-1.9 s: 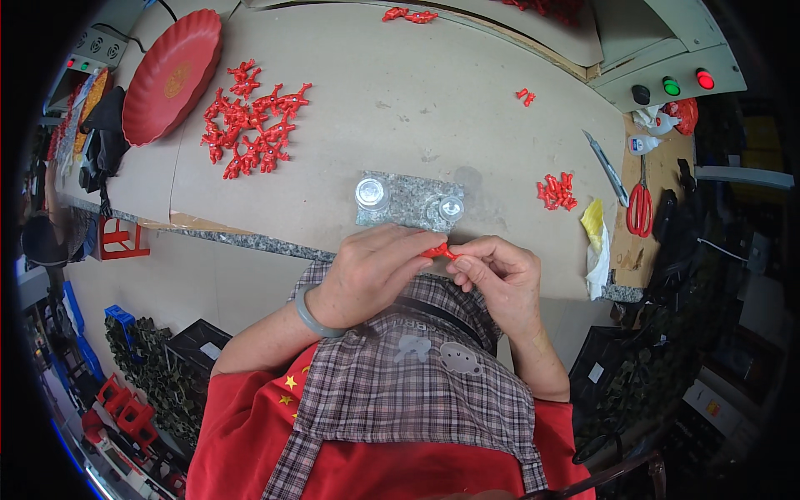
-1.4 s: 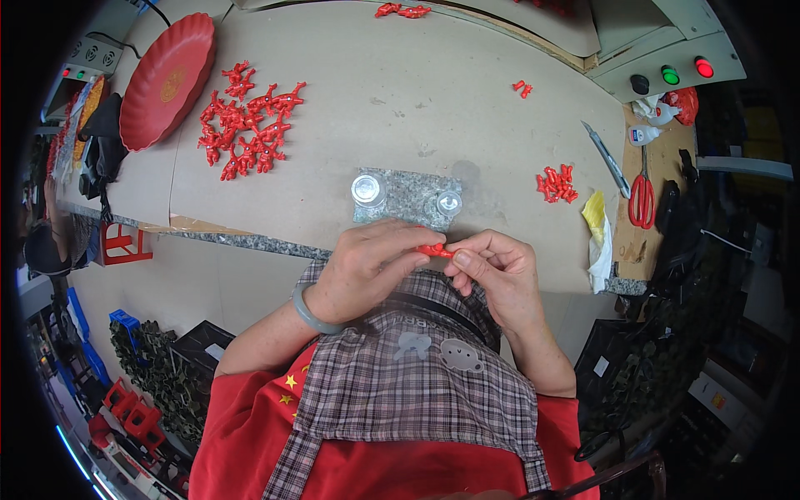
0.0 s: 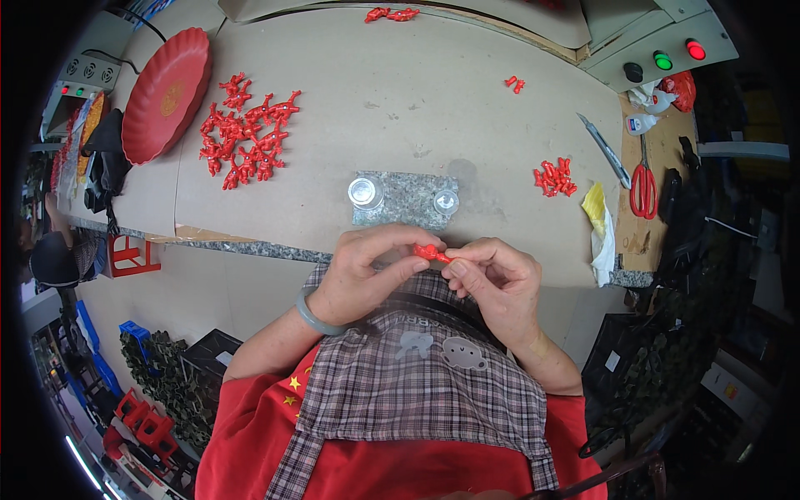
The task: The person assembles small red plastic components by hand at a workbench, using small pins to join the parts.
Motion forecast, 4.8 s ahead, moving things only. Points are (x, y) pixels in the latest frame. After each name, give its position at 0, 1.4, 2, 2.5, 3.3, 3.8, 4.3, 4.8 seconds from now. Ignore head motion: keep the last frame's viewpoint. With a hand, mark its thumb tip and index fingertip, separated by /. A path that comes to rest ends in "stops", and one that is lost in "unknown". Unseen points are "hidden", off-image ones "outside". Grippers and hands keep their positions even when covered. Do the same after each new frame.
small red plastic limb: (445, 259) (446, 259) (447, 259) (447, 258) (503, 195) (494, 171) (496, 177) (487, 144)
right hand: (453, 263)/(448, 253) (454, 263)/(449, 252) (451, 267)/(447, 251) (455, 265)/(446, 247) (504, 209)/(507, 199) (508, 185)/(508, 178) (505, 184)/(504, 168) (564, 156)/(564, 147)

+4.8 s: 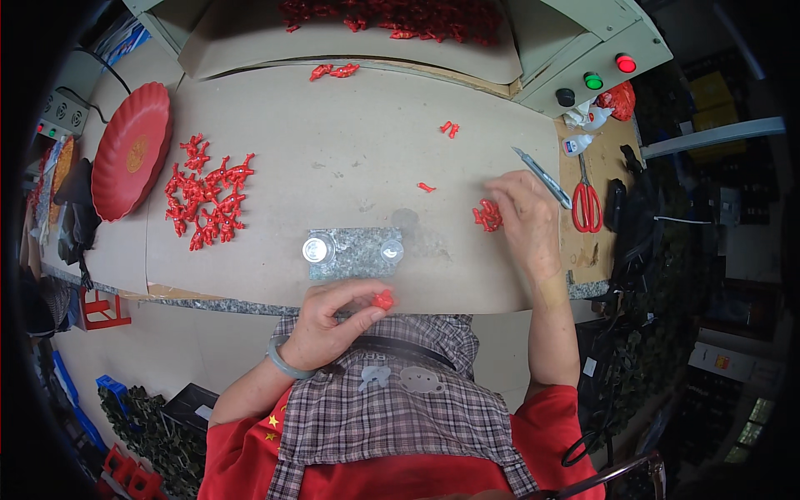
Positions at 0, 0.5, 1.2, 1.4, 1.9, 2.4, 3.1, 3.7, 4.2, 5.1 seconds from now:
small red plastic limb: hidden (474, 221) (435, 261) (435, 263) (417, 253) (407, 253) (408, 256) (418, 266) (405, 295) (403, 308)
left hand: (377, 311)/(385, 292) (381, 315)/(389, 294) (383, 313)/(390, 291) (383, 312)/(391, 290) (385, 314)/(391, 288) (384, 310)/(392, 286) (385, 312)/(391, 289) (379, 305)/(389, 279) (377, 301)/(391, 274) (390, 315)/(397, 287)
right hand: (501, 191)/(499, 183) (476, 227)/(478, 221) (437, 263)/(429, 253) (437, 261)/(429, 253) (422, 255)/(418, 246) (415, 255)/(412, 246) (420, 260)/(413, 250) (422, 272)/(417, 257) (408, 301)/(407, 288) (406, 313)/(406, 302)

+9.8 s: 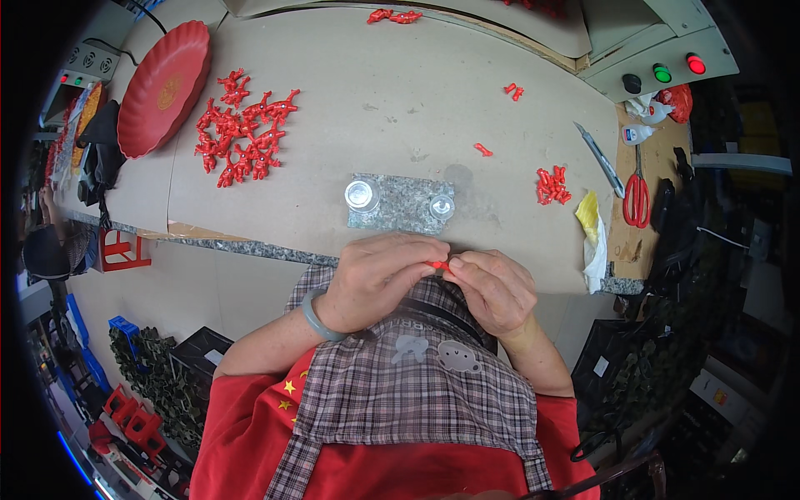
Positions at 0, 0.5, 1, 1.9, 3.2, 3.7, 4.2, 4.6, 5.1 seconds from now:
red plastic figurine body: hidden (427, 263) (417, 257) (435, 262) hidden (446, 263) (438, 256) stops
small red plastic limb: (448, 267) hidden hidden (446, 267) (446, 266) (455, 266) (458, 264) (470, 269) hidden
yellow-stained white tissue: (592, 239) (592, 239) (592, 239) (592, 239) (592, 239) (592, 239) (592, 239) (581, 238) (466, 251)
right hand: (443, 272)/(457, 260) (446, 277)/(452, 261) (441, 277)/(450, 262) (445, 275)/(458, 262) (445, 271)/(456, 261) (451, 275)/(465, 261) (595, 237)/(606, 222) (581, 251)/(587, 243) (465, 275)/(472, 259)

